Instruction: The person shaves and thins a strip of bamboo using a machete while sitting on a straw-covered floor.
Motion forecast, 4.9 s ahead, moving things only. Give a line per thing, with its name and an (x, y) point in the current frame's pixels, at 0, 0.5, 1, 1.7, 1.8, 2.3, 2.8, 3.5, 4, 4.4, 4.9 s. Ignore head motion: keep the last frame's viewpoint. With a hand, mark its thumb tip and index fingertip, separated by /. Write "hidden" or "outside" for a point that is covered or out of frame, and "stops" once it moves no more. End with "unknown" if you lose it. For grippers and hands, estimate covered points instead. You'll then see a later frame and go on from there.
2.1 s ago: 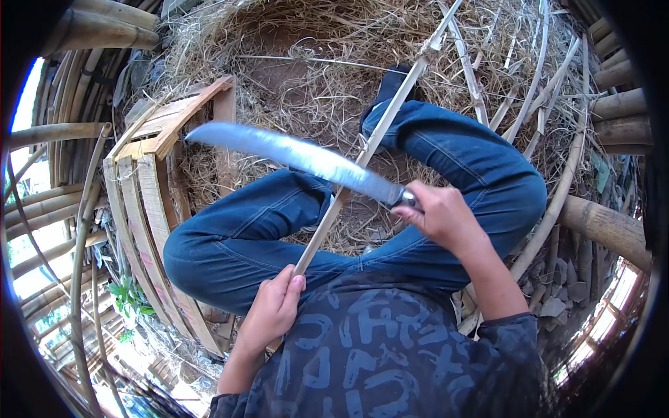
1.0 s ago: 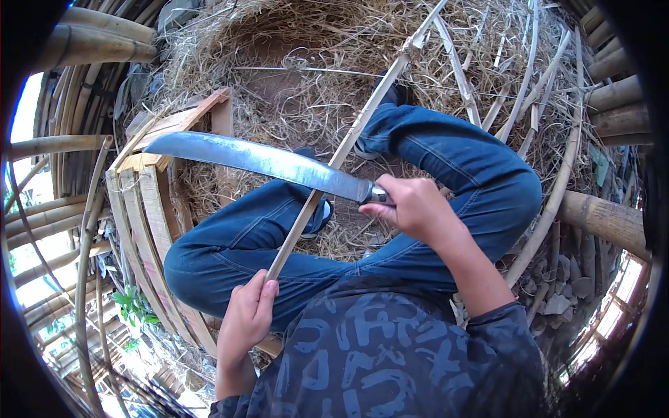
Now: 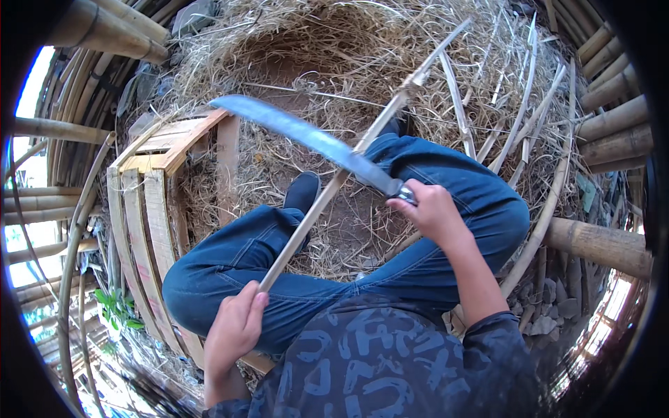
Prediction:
machete with long steel blade: (322, 142) (333, 140) (342, 132) (325, 148) (353, 121) (360, 110) (362, 106) (345, 127) (370, 106) (351, 109) (377, 85)
right hand: (386, 204)/(409, 201) (394, 203)/(417, 199) (399, 204)/(422, 201) (398, 205)/(416, 196) (406, 185)/(428, 182) (409, 171)/(434, 174) (414, 170)/(437, 174) (417, 182)/(440, 182) (426, 166)/(445, 170) (414, 173)/(436, 175) (426, 148)/(440, 154)

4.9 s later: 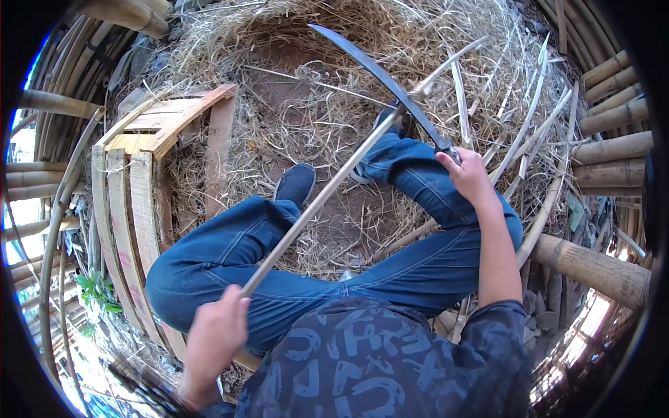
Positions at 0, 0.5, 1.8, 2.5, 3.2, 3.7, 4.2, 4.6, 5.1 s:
machete with long steel blade: (391, 86) (325, 132) (423, 125) (433, 129) (432, 133) (411, 154) (398, 170) (424, 141) (384, 164)
long thin bamboo strip: (351, 164) (363, 168) (408, 176) (405, 176) (402, 178) (390, 172) (400, 178) (398, 181) (395, 185)
left hand: (248, 297)/(240, 305) (270, 284)/(267, 296) (327, 288)/(318, 292) (328, 283)/(320, 286) stops
right hand: (433, 157)/(445, 164) (366, 238)/(383, 226) (440, 191)/(442, 190) (452, 195)/(454, 193) (445, 201)/(445, 195) (428, 231)/(426, 221) (428, 246)/(426, 233) (446, 210)/(447, 199) (417, 238)/(413, 222)

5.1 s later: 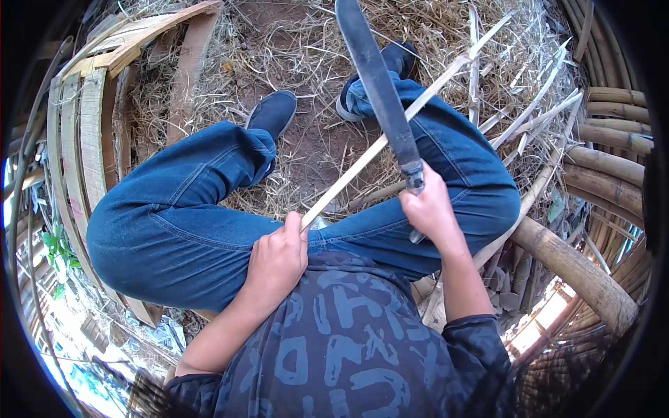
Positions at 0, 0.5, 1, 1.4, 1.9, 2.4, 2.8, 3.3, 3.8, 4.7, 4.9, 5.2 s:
machete with long steel blade: (385, 100) (403, 106) (409, 110) (418, 99) (432, 60) (394, 61) (434, 57) (410, 59) (428, 63) (426, 65) (406, 79) (376, 88)
long thin bamboo strip: (397, 125) (394, 122) (393, 130) (394, 116) (377, 99) (372, 94) (378, 93) (379, 92) (381, 94) stops
left hand: (304, 230)/(295, 231) (304, 225)/(294, 229) (306, 225)/(298, 228) (301, 204)/(292, 205) (272, 197)/(258, 195) (264, 190)/(250, 194) (270, 184)/(259, 188) (278, 186)/(264, 189) (281, 185)/(268, 188) (286, 182)/(274, 187) stops
right hand: (412, 190)/(408, 172) (422, 195)/(420, 183) (426, 202)/(423, 185) (419, 197)/(417, 178) (420, 144)/(426, 144) (404, 141)/(401, 133) (420, 133)/(426, 133) (412, 139)/(418, 139) (416, 143)/(420, 142) (416, 156)/(413, 148) (408, 169)/(407, 161) (393, 177)/(393, 165)

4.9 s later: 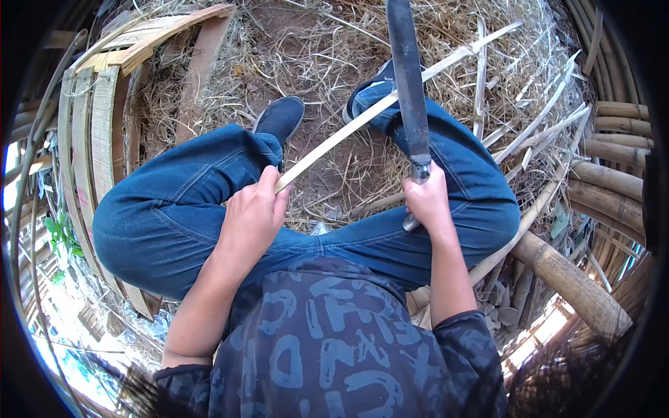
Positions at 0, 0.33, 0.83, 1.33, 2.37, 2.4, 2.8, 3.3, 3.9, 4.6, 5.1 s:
machete with long steel blade: (411, 90) (381, 98) (356, 88) (427, 63) (442, 73) (443, 76) (431, 90) (437, 84) (434, 104) (410, 93) (412, 89)
long thin bamboo strip: (385, 103) (388, 101) (396, 91) (413, 100) (418, 109) (417, 109) (416, 112) (416, 105) (424, 110) (422, 102) (423, 103)
left hand: (286, 185)/(275, 188) (286, 185)/(274, 187) (296, 179)/(283, 182) (298, 188)/(294, 207) (300, 204)/(297, 229) (298, 203)/(295, 227) (305, 209)/(302, 232) (306, 198)/(301, 223) (325, 195)/(321, 218) (322, 188)/(319, 207) (317, 188)/(312, 211)
right hand: (410, 179)/(409, 171) (394, 186)/(394, 175) (373, 194)/(371, 178) (407, 138)/(422, 155) (439, 157)/(443, 160) (439, 158)/(443, 161) (426, 178)/(431, 188) (436, 174)/(439, 178) (420, 200)/(423, 204) (406, 188)/(408, 188) (401, 188)/(406, 191)

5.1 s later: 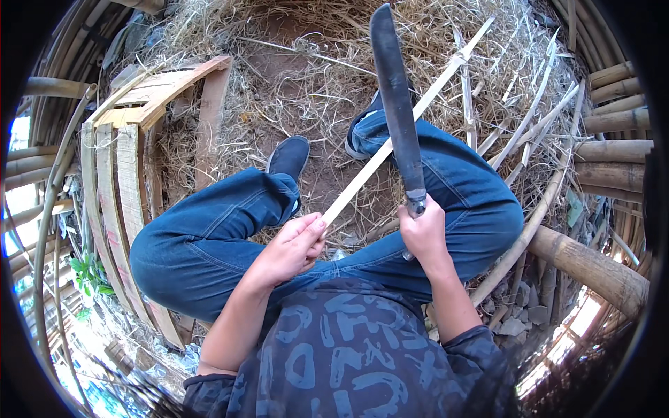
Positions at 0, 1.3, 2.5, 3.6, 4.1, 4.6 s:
machete with long steel blade: (398, 113) (339, 147) (395, 92) (259, 143) (301, 100) (306, 114)
long thin bamboo strip: (405, 126) (407, 141) (370, 139) (356, 126) (377, 125) (369, 127)
left hand: (323, 217)/(322, 238) (325, 240)/(319, 253) (263, 250)/(257, 272) (258, 257)/(254, 276) (258, 268)/(258, 288) (249, 274)/(248, 295)
right hand: (403, 206)/(408, 208) (388, 232)/(411, 228) (414, 172)/(423, 185) (331, 205)/(361, 198) (354, 186)/(377, 188) (364, 185)/(391, 183)

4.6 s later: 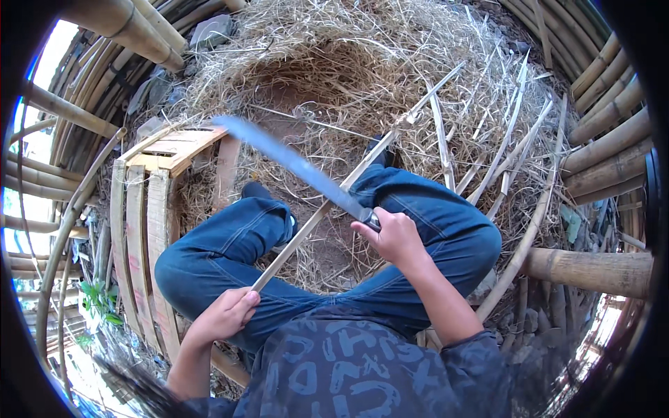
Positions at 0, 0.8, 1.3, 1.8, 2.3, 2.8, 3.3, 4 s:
machete with long steel blade: (305, 170) (373, 127) (382, 127) (281, 208) (297, 226) (310, 228) (312, 205) (286, 206)
long thin bamboo strip: (352, 178) (358, 183) (355, 182) (368, 180) (370, 191) (355, 200) (348, 201) (343, 197)
left hand: (256, 293)/(253, 312) (263, 292)/(259, 310) (261, 293)/(261, 312) (294, 278)/(285, 282) (305, 284)/(294, 291) (283, 294)/(274, 300) (271, 296)/(262, 305) (263, 296)/(253, 303)
right hand: (352, 226)/(378, 225) (403, 190)/(421, 204) (411, 188)/(429, 203) (335, 273)/(355, 273) (358, 275)/(382, 268) (368, 278)/(394, 272) (362, 271)/(386, 272) (344, 264)/(370, 259)

